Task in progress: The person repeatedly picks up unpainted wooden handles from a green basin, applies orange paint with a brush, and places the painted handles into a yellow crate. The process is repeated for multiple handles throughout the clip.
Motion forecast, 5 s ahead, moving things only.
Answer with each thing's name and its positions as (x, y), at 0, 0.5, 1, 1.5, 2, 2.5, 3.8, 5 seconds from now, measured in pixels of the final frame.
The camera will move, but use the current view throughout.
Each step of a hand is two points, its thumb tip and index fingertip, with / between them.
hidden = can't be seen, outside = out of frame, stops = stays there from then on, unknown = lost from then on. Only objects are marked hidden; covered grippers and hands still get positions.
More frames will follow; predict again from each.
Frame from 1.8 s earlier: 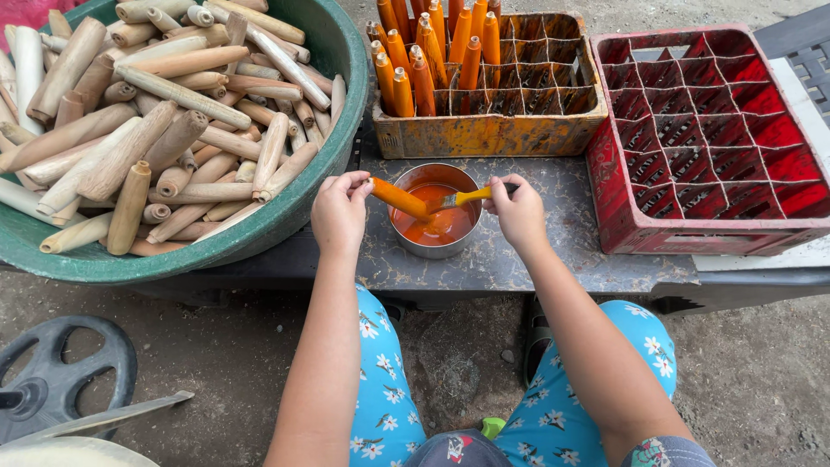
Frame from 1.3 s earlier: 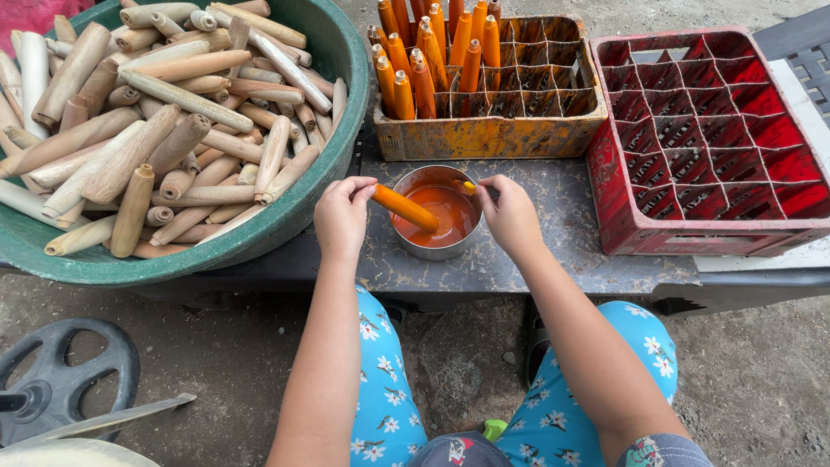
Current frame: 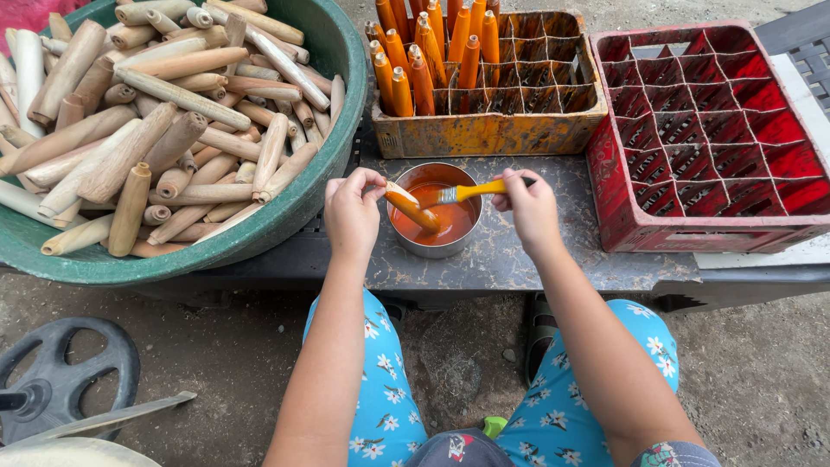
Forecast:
yellow paintbrush: (475, 191) (471, 208) (475, 196) (471, 200) (477, 193) (477, 180) (469, 176) (477, 189)
right hand: (508, 172)/(496, 181) (486, 193)/(490, 198) (505, 176)/(497, 186) (486, 188)/(487, 195) (505, 174)/(494, 185) (494, 172)/(491, 175) (515, 165)/(497, 172) (505, 175)/(499, 182)

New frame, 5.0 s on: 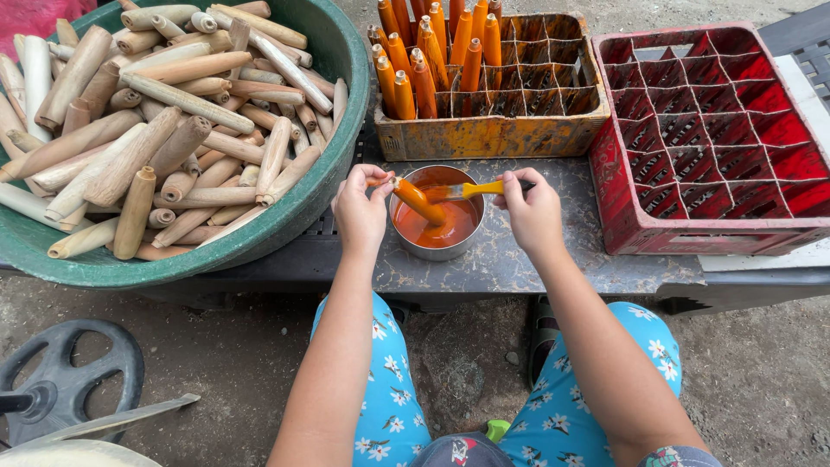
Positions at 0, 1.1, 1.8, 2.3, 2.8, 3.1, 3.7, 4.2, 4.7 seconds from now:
yellow paintbrush: (479, 189) (479, 180) (478, 202) (479, 180) (477, 188) (475, 198) (476, 208) (482, 194) (477, 196)
left hand: (390, 182)/(382, 177) (397, 179)/(391, 165) (392, 179)/(392, 161) (396, 180)/(399, 157) (396, 182)/(398, 160) (385, 185)/(388, 161) (387, 186)/(385, 162) (380, 183)/(376, 177) (372, 185)/(362, 193)
right hand: (507, 175)/(501, 182) (522, 165)/(508, 173) (496, 185)/(497, 193) (527, 165)/(511, 173) (515, 172)/(504, 181) (501, 179)/(495, 189) (490, 193)/(494, 197) (497, 183)/(500, 187) (495, 184)/(493, 187)

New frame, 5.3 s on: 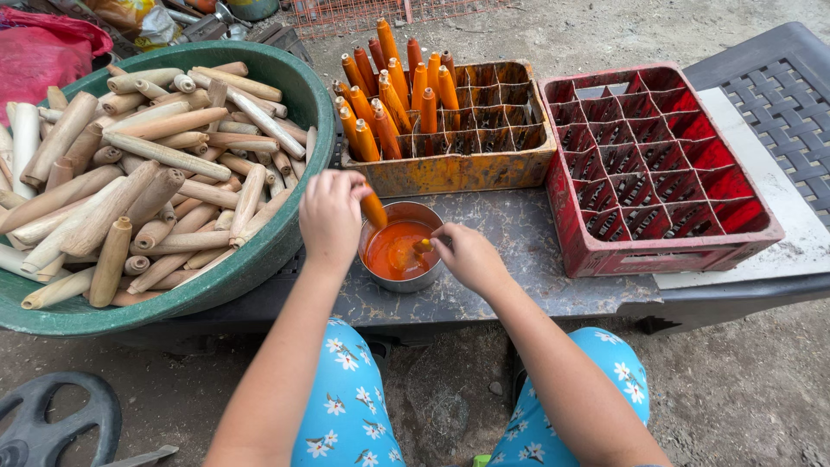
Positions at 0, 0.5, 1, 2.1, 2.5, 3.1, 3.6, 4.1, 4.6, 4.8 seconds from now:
yellow paintbrush: (425, 244) (423, 247) hidden (421, 241) (423, 239) (427, 241) (431, 228) (397, 245) (462, 217) (458, 216)
orange-painted wooden handle: (370, 204) (460, 83) (465, 103) (446, 116) stops
tapered wooden handle: (110, 262) (110, 262) (110, 262) hidden hidden hidden hidden (209, 183) (372, 229) (387, 231)
left hand: (367, 186)/(359, 181) (435, 59)/(426, 51) (457, 87)/(459, 87) (203, 185)/(199, 178) (128, 211)/(126, 193) (166, 242)/(155, 209) (153, 247)/(146, 242) (138, 175)/(121, 162) (340, 211)/(333, 207) (353, 209)/(348, 206)
right hand: (434, 242)/(437, 238) (427, 253)/(432, 247) (427, 253)/(432, 243) (430, 247)/(431, 237) (432, 248)/(433, 237) (434, 249)/(437, 238) (439, 232)/(441, 223) (402, 266)/(392, 253) (488, 202)/(481, 205) (495, 199)/(482, 203)

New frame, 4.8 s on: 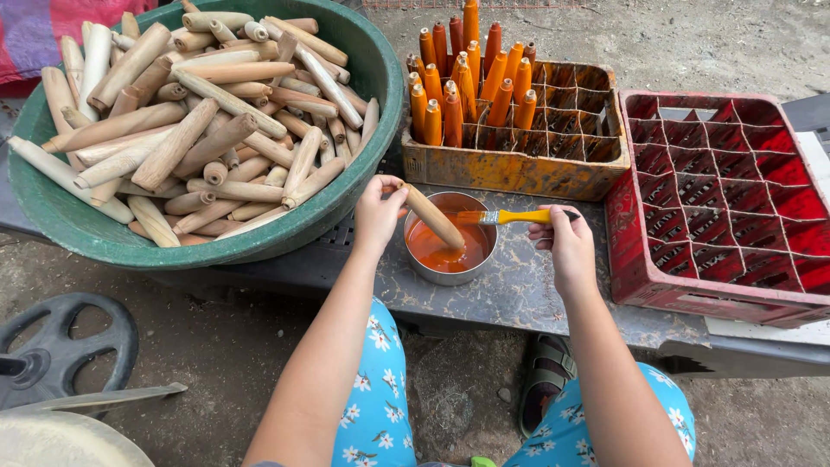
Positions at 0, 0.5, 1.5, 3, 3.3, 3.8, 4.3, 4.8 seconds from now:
yellow paintbrush: (514, 217) (493, 225) (447, 219) (498, 203) (505, 218) (501, 207) (504, 224) (504, 224)
tapered wooden handle: (433, 217) (433, 217) (412, 208) (448, 217) (447, 217) (447, 217) (444, 218) (440, 219)
left hand: (406, 187)/(402, 183) (405, 199)/(402, 188) (389, 190)/(389, 180) (425, 194)/(426, 183) (424, 195)/(425, 185) (421, 194)/(425, 182) (416, 195)/(421, 184) (413, 193)/(419, 184)
right hand: (558, 207)/(543, 208) (525, 213)/(519, 218) (458, 232)/(455, 220) (547, 200)/(529, 199) (527, 210)/(522, 211) (544, 201)/(528, 201) (519, 218)/(519, 218) (523, 216)/(520, 217)

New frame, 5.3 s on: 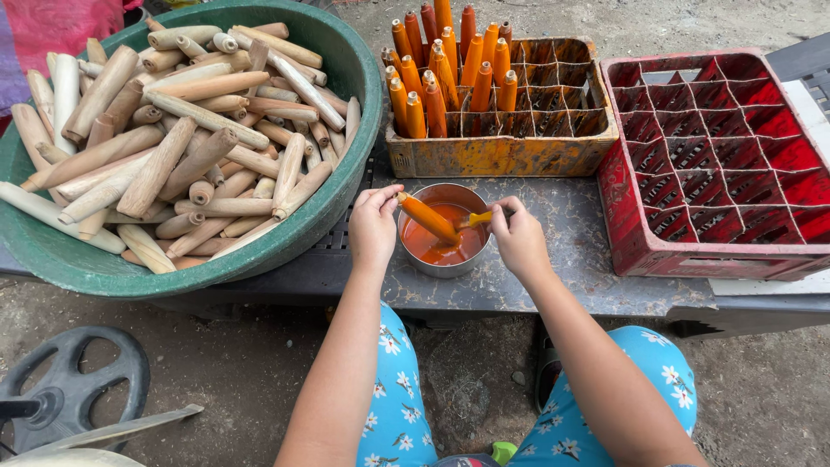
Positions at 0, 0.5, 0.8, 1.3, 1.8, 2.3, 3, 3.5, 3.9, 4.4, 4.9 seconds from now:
yellow paintbrush: (479, 218) (482, 225) (471, 206) (438, 248) (497, 213) (485, 204) (480, 205) (488, 216) (488, 203) (498, 204) (493, 215)
tapered wooden handle: (428, 218) (429, 220) (410, 215) (404, 204) (423, 220) (424, 220) (430, 220) (432, 221) stops
left hand: (394, 197)/(401, 186) (397, 196)/(398, 188) (379, 195)/(382, 189) (373, 192)/(376, 184) (390, 200)/(395, 192) (389, 202)/(390, 191) (403, 201)/(400, 189) (407, 200)/(403, 192) (412, 200)/(407, 193) (411, 200)/(405, 187) (409, 200)/(401, 183)
right hand: (500, 208)/(495, 209) (499, 212)/(498, 211) (481, 213)/(481, 206) (456, 256)/(449, 247) (526, 194)/(517, 200) (527, 193)/(512, 195) (512, 195)/(502, 196) (511, 203)/(507, 206) (531, 192)/(518, 193) (529, 194)/(522, 196) (515, 200)/(508, 202)

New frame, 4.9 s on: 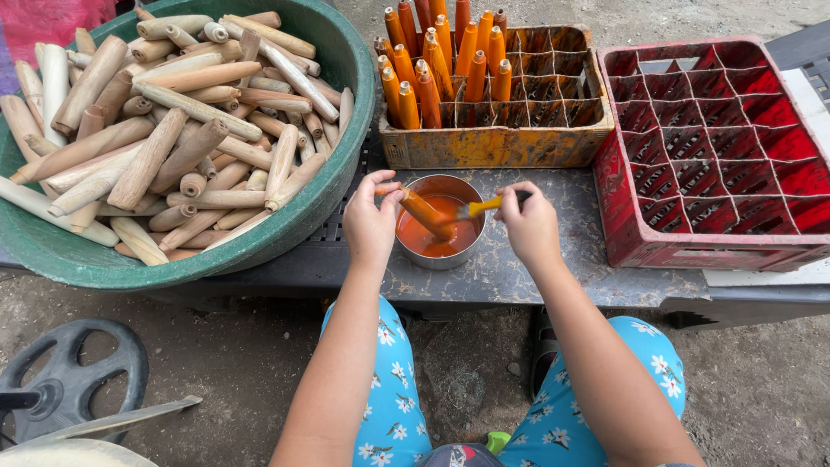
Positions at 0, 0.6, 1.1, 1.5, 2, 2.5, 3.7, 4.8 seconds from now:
yellow paintbrush: (484, 205) (465, 193) (482, 188) (481, 189) (483, 194) (492, 187) (475, 214) (469, 216)
right hand: (506, 189)/(499, 192) (481, 190)/(477, 186) (528, 178)/(508, 181) (529, 179)/(511, 181) (530, 179)/(513, 183) (540, 177)/(523, 181) (496, 199)/(490, 204) (490, 202)/(485, 205)

